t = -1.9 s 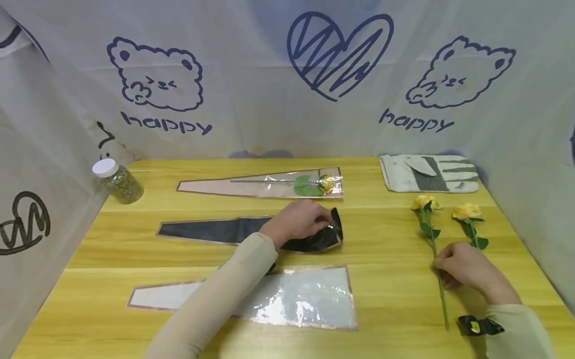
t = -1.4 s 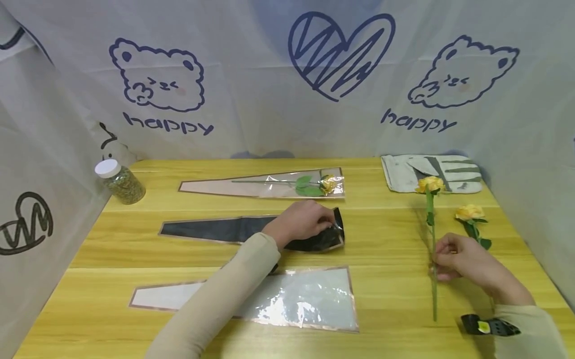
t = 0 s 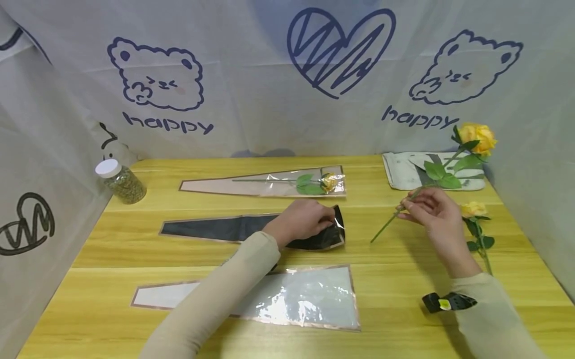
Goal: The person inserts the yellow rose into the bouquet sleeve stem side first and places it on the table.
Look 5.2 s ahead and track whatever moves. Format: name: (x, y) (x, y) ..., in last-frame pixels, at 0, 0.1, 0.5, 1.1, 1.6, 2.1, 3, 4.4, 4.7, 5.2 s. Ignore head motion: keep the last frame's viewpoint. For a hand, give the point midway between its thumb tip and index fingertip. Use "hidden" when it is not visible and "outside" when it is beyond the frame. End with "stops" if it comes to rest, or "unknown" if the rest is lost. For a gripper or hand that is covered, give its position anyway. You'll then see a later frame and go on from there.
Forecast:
yellow rose: (440, 175) (441, 174) (434, 180) (414, 192) (404, 195) (391, 195) (388, 203) (380, 204) stops
black bouquet sleeve: (253, 228) (254, 228) (252, 228) (253, 227) (255, 227) (262, 214) (261, 215) (259, 222) (261, 213) (260, 220)
left hand: (326, 222) (326, 222) (325, 221) (326, 221) (329, 220) (328, 216) (332, 211) stops
right hand: (399, 199) (398, 197) (391, 197) (377, 200) (368, 202) (357, 203) (353, 206) (355, 203) (355, 204) (358, 197)

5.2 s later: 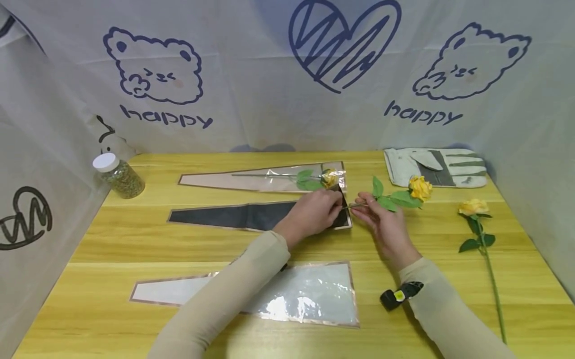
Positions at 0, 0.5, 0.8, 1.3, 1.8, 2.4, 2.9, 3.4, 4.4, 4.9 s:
yellow rose: (377, 201) (375, 199) (361, 203) (358, 200) (352, 202) (354, 204) (354, 205) (354, 203) stops
left hand: (334, 207) (338, 205) (341, 204) (341, 202) (344, 198) (344, 199) (342, 204) stops

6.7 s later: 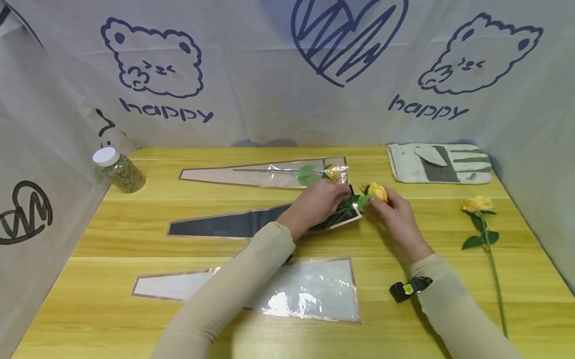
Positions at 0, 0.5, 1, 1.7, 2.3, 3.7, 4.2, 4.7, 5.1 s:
yellow rose: (346, 206) (343, 209) (342, 211) (338, 217) (335, 219) (322, 218) (301, 217) stops
left hand: (344, 196) (346, 196) (346, 198) (344, 198) (347, 199) (332, 208) (316, 217) (330, 266) (333, 281)
right hand: (364, 190) (362, 196) (358, 198) (352, 203) (351, 204) (354, 215) (358, 238) (350, 273) (349, 277)

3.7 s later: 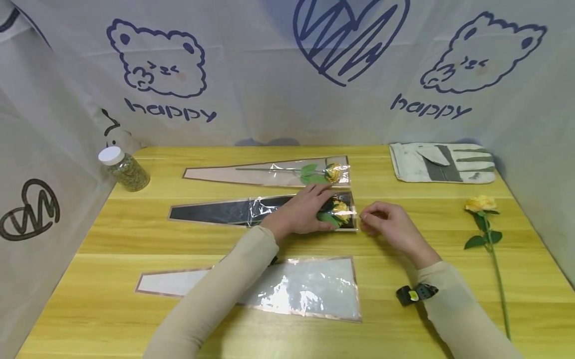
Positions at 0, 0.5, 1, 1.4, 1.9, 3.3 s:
yellow rose: (323, 216) (302, 216) stops
white bouquet sleeve: (257, 287) (257, 287) (257, 287) (257, 287) (257, 287) (245, 287)
left hand: (334, 207) (318, 216) (332, 265) (335, 280) (342, 274) (339, 283)
right hand: (356, 214) (359, 237) (352, 272) (350, 275) (344, 283) (351, 283)

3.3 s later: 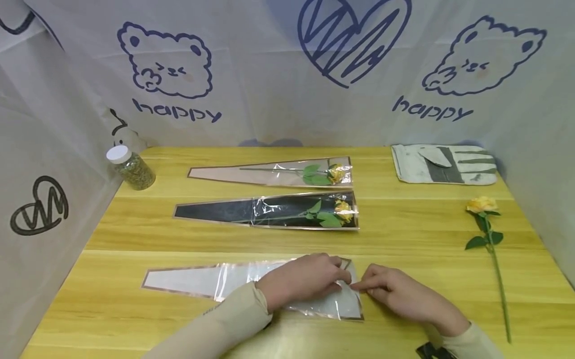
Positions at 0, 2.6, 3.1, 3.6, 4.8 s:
yellow rose: (492, 246) hidden (479, 236) (459, 229) (422, 241)
left hand: (341, 281) (333, 268) stops

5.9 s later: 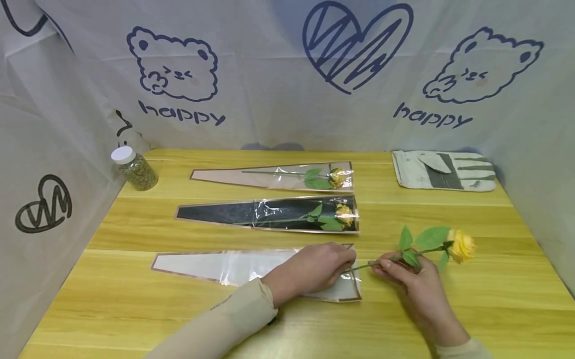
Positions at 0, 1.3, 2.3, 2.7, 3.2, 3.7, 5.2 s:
yellow rose: (404, 255) (399, 253) (381, 256) (372, 259) (364, 258) (365, 262) (359, 263)
white bouquet sleeve: (255, 268) (253, 274) (250, 276) (251, 276) (288, 311) (287, 315) (258, 269)
right hand: (375, 254) (378, 249) (380, 243) (372, 250) (382, 240) (386, 234) (376, 251)

